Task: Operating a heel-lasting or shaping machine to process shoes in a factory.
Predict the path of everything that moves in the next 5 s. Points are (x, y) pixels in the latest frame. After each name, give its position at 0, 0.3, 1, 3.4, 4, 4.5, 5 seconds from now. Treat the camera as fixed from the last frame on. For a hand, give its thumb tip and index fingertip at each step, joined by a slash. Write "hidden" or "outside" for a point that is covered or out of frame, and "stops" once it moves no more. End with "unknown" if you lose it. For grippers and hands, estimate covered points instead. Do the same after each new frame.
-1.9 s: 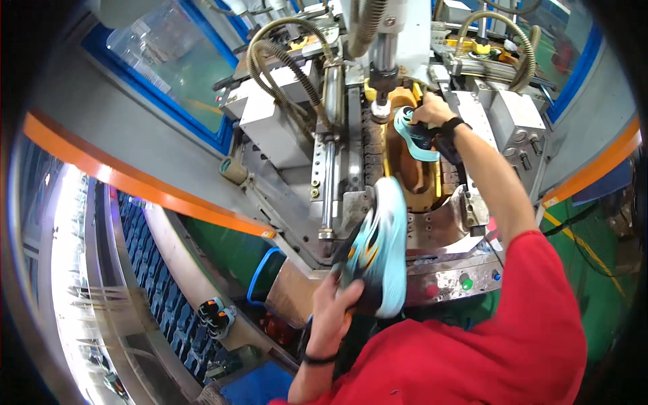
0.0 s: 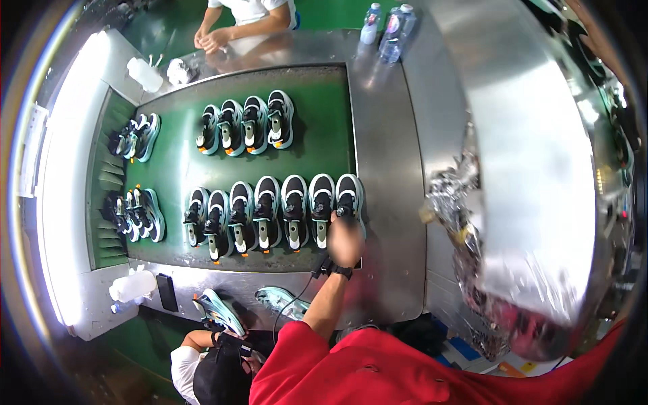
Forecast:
black and turquoise sneaker: (349, 206) (350, 198) hidden hidden hidden hidden (306, 215)
black and turquoise sneaker: hidden hidden hidden outside outside outside (428, 370)
left hand: (355, 224)/(332, 212) (356, 223)/(333, 208) (502, 375)/(514, 343) (466, 401)/(467, 397) outside/(464, 401) (440, 402)/(442, 396) (394, 336)/(392, 328)

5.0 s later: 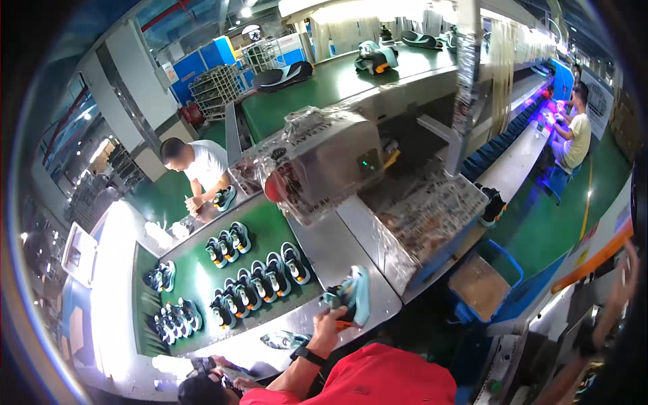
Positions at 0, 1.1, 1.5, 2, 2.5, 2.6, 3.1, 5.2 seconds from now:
black and turquoise sneaker: (349, 298) (252, 225) (246, 230) stops
black and turquoise sneaker: hidden (374, 69) (356, 64) (437, 123) (568, 360) (562, 391) hidden hidden
black and turquoise sneaker: hidden hidden hidden hidden hidden hidden (570, 389) (297, 261)
left hand: (344, 309)/(345, 307) (275, 244)/(264, 241) (329, 262)/(329, 258) (393, 169)/(434, 154) (555, 356)/(559, 347) (559, 379)/(561, 372) (558, 396)/(568, 379) (307, 275)/(292, 277)

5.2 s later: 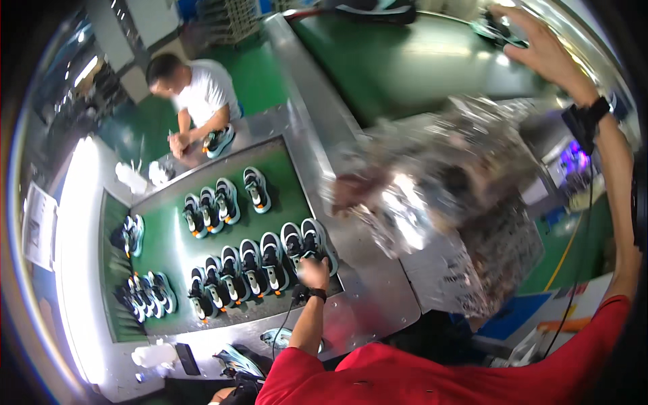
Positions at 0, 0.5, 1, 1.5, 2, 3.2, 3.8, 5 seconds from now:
black and turquoise sneaker: hidden (389, 1) (415, 18) (606, 264) outside outside outside hidden
black and turquoise sneaker: hidden hidden hidden hidden hidden outside (523, 387) (275, 191)
left hand: (324, 262)/(305, 259) (332, 266)/(307, 265) (341, 277)/(316, 261) (557, 318)/(561, 258) outside (529, 397)/(530, 390) (488, 381)/(488, 373) (276, 197)/(272, 199)
right hand: (510, 46)/(499, 8) (370, 5)/outside (419, 22)/outside unknown

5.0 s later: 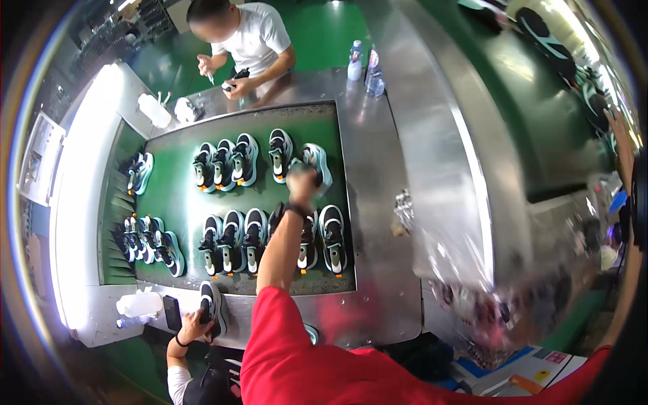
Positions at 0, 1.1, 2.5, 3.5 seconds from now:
black and turquoise sneaker: hidden hidden outside (417, 388)
black and turquoise sneaker: (595, 101) hidden hidden outside
left hand: (312, 171)/(306, 172) (571, 362)/(571, 356) outside (410, 393)/(407, 387)

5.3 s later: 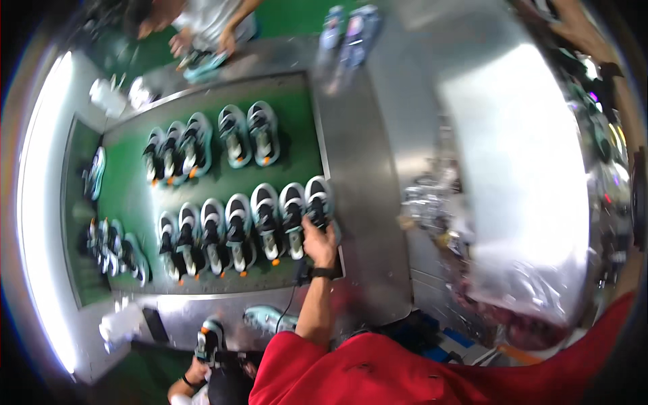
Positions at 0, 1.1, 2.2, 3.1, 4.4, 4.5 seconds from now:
black and turquoise sneaker: (319, 207) hidden hidden (308, 218) stops
black and turquoise sneaker: hidden outside outside outside (274, 123) (273, 121)
left hand: (329, 225)/(306, 216) outside outside (444, 394)/(443, 383) (285, 145)/(262, 135) (284, 144)/(262, 133)
right hand: (543, 18)/outside outside outside (435, 385)/(438, 382) outside outside

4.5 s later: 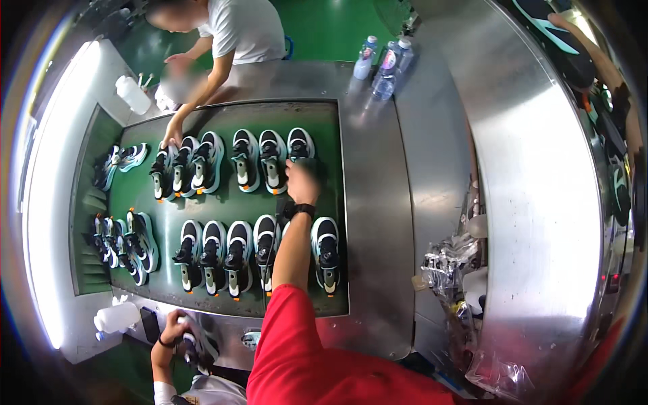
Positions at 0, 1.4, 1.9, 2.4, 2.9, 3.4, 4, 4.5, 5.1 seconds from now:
black and turquoise sneaker: (301, 154) hidden hidden hidden hidden (290, 168) stops
black and turquoise sneaker: hidden hidden outside outside outside outside (365, 315) (385, 322) (420, 333)
black and turquoise sneaker: (555, 43) outside outside outside outside outside hidden hidden hidden
black and turquoise sneaker: hidden hidden hidden hidden hidden hidden (623, 245) (615, 197) hidden
left hand: (309, 175)/(288, 162) outside outside outside outside outside (344, 299)/(336, 290) (326, 257)/(319, 248) (459, 381)/(466, 359)
right hand: (527, 15)/(521, 3) outside outside outside outside outside (574, 372)/(586, 367) (607, 206)/(621, 191) unknown

